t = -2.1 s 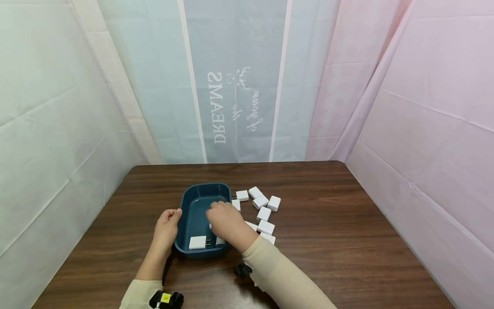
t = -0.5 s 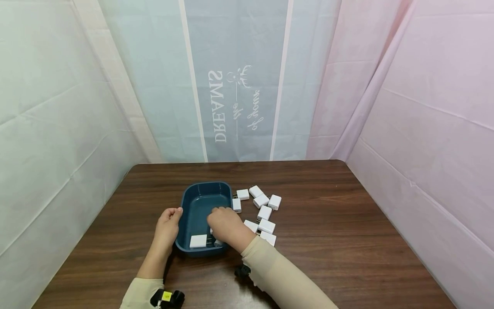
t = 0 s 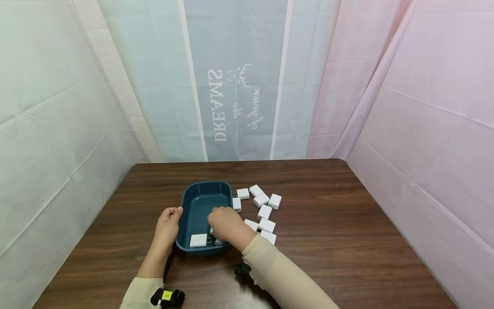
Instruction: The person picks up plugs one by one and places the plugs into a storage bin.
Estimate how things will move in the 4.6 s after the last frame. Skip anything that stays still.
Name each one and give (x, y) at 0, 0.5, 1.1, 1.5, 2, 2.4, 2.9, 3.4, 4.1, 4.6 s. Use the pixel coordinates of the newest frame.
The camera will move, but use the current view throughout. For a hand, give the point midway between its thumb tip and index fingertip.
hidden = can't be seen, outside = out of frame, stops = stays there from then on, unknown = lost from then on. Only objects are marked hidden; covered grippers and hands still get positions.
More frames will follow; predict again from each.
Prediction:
right hand: (217, 230) (216, 232) (214, 229) (217, 218) (227, 205) (236, 199) (249, 193) (264, 192) (272, 194) (273, 197)

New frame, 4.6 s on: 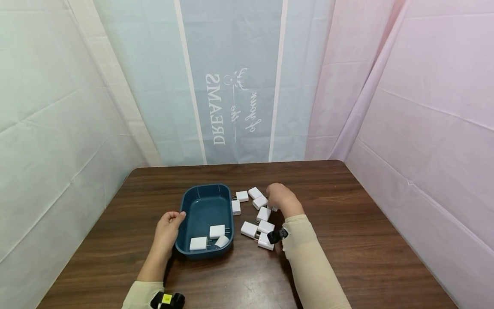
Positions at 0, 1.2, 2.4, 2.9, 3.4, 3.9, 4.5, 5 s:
white plug: (274, 207) (274, 207) (253, 192) (247, 195) (235, 199) (224, 205) (212, 212) (206, 217)
right hand: (272, 199) (276, 201) (259, 197) (251, 197) (241, 197) (227, 202) (215, 211) (209, 214)

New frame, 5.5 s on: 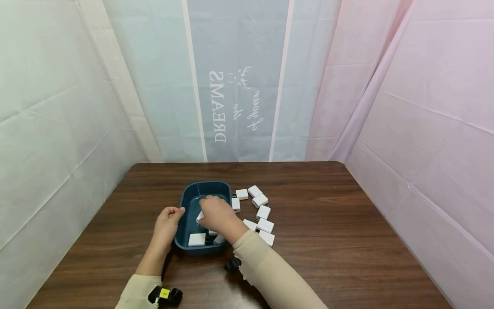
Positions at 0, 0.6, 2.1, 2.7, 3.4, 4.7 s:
white plug: (201, 216) (195, 223) (195, 226) (197, 225) (199, 225) (202, 224)
right hand: (201, 215) (197, 223) (197, 227) (198, 221) (204, 219) (229, 199)

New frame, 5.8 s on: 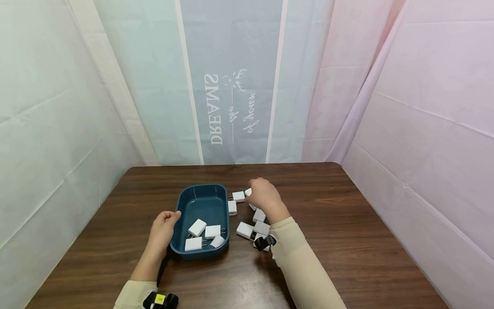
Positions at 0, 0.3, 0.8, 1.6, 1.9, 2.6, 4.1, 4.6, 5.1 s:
white plug: (253, 206) (253, 206) (253, 206) (253, 205) (253, 205) (253, 203) (243, 189) (235, 190) (226, 197)
right hand: (250, 194) (252, 196) (254, 201) (255, 204) (256, 204) (257, 204) (248, 187) (238, 188) (228, 194)

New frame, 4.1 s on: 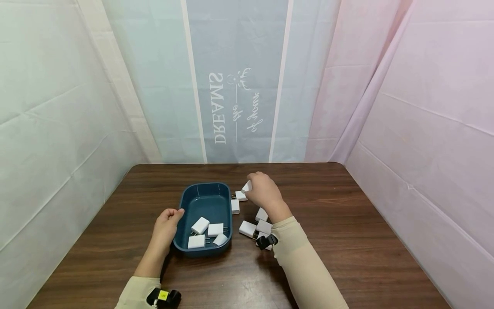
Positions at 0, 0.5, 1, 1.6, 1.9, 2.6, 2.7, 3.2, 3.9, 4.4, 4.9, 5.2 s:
white plug: (247, 187) (239, 189) (229, 195) (219, 203) (216, 207) (215, 215) (215, 215) (214, 218) stops
right hand: (251, 186) (241, 186) (231, 193) (219, 202) (217, 206) (217, 211) (216, 212) (216, 214) stops

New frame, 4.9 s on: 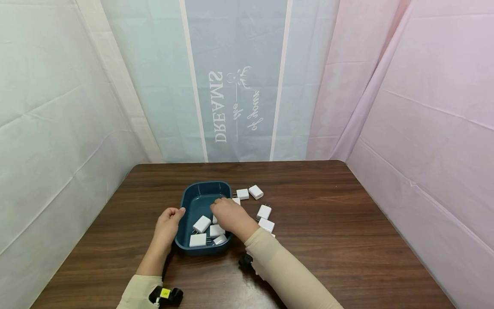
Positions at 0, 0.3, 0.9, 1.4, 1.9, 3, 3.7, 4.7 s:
right hand: (217, 215) (218, 215) (217, 215) (217, 214) (230, 206) (251, 205) (259, 208) (265, 206)

